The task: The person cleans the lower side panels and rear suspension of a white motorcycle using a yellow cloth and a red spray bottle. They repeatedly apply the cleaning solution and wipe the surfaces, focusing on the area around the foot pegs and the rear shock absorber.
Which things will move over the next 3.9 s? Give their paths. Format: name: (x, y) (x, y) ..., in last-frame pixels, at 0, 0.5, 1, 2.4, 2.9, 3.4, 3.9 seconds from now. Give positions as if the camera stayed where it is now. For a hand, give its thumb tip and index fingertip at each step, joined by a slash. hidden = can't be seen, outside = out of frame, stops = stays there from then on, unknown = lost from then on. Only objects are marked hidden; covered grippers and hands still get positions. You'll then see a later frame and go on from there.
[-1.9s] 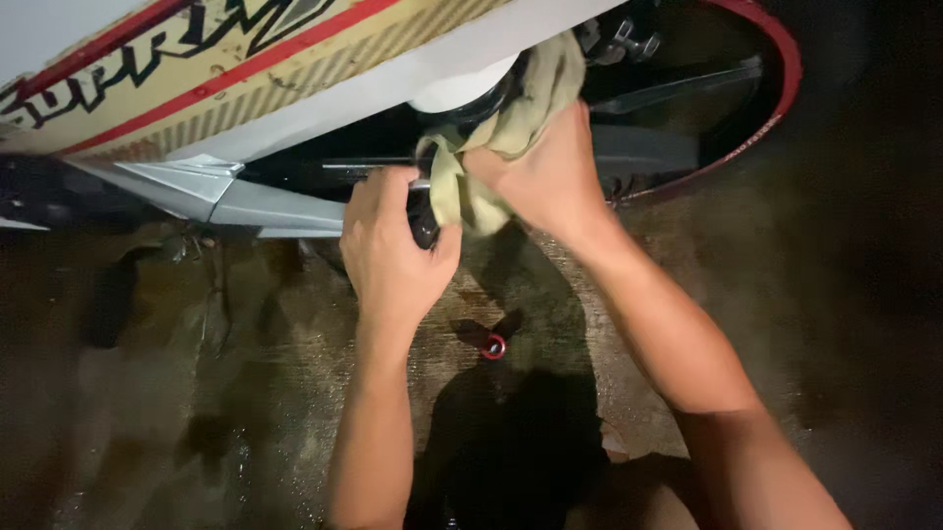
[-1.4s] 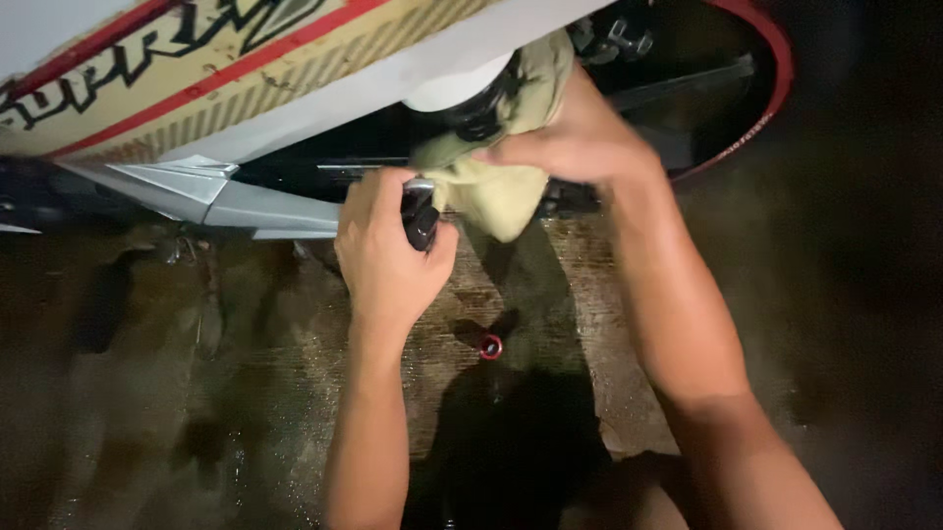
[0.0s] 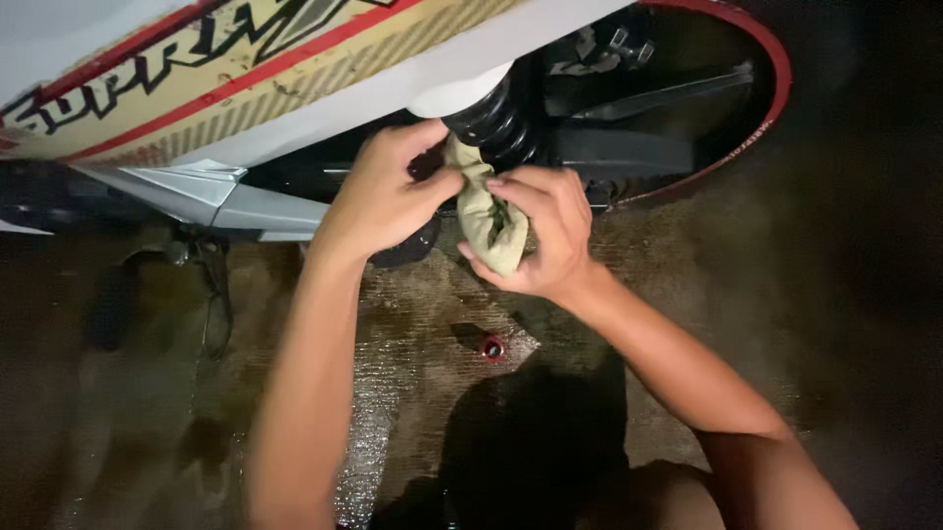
yellow cloth: (488, 213) (464, 224) (454, 181) (450, 149) (451, 143) (433, 157) (495, 118)
left hand: (454, 177)/(456, 146) (469, 193)/(449, 128) (433, 142)/(439, 109) (439, 169)/(440, 144) (445, 168)/(438, 126) (464, 199)/(472, 184) (474, 143)/(461, 138)
right hand: (457, 243)/(491, 187) (500, 229)/(491, 173) (503, 72)/(479, 46) (521, 54)/(507, 36) (549, 44)/(535, 40) (526, 51)/(515, 40) (575, 60)/(569, 50)

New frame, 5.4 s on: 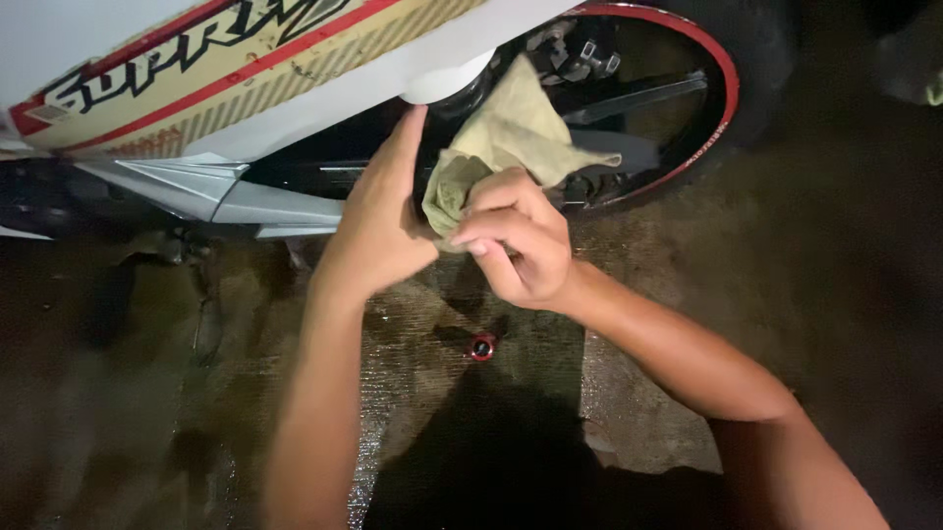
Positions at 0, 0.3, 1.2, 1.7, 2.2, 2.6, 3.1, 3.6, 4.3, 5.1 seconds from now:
yellow cloth: (504, 150) (473, 220) (445, 177) (451, 171) (439, 153) (474, 99) (463, 164) (445, 156) (460, 141) (467, 125)
left hand: (454, 199)/(424, 110) (464, 242)/(448, 179) (433, 140)/(429, 104) (409, 114)/(411, 108) (440, 124)/(417, 91) (422, 122)/(426, 113) (478, 155)/(457, 154) (436, 148)/(443, 146) (441, 115)/(438, 120) (419, 115)/(413, 106)
right hand: (473, 221)/(463, 216) (479, 271)/(484, 170) (522, 77)/(503, 43) (514, 41)/(488, 31) (522, 39)/(533, 10) (565, 39)/(552, 4) (525, 56)/(511, 54) (546, 58)/(531, 49) (573, 88)/(567, 71) (569, 66)/(558, 54)

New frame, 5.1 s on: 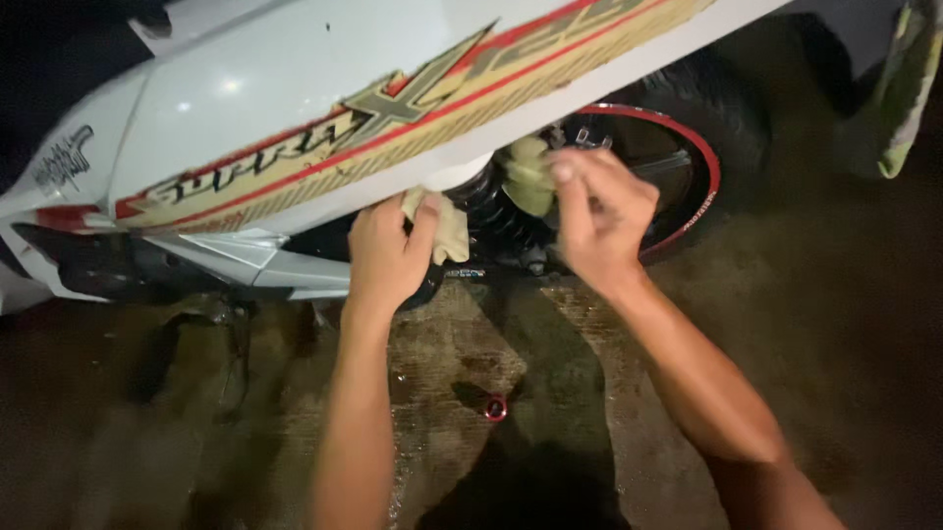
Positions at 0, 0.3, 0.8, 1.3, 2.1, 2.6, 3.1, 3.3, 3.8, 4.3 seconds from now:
yellow cloth: (474, 209) (460, 243) (467, 230) (475, 256) (478, 259) (507, 246) (481, 218) (493, 205) (467, 216) (461, 215)
left hand: (435, 201)/(430, 193) (461, 233)/(461, 238) (457, 211)/(448, 209) (480, 252)/(475, 257) (489, 268)/(489, 270) (482, 277)/(491, 239) (441, 228)/(418, 182) (448, 226)/(436, 181) (465, 237)/(438, 214) (450, 230)/(445, 187)
right hand: (557, 164)/(548, 155) (525, 158)/(519, 146) (540, 184)/(537, 172) (511, 144)/(504, 131) (506, 160)/(496, 147) (519, 306)/(560, 223) (517, 197)/(523, 176) (523, 208)/(528, 205) (464, 206)/(480, 140) (424, 219)/(481, 142)

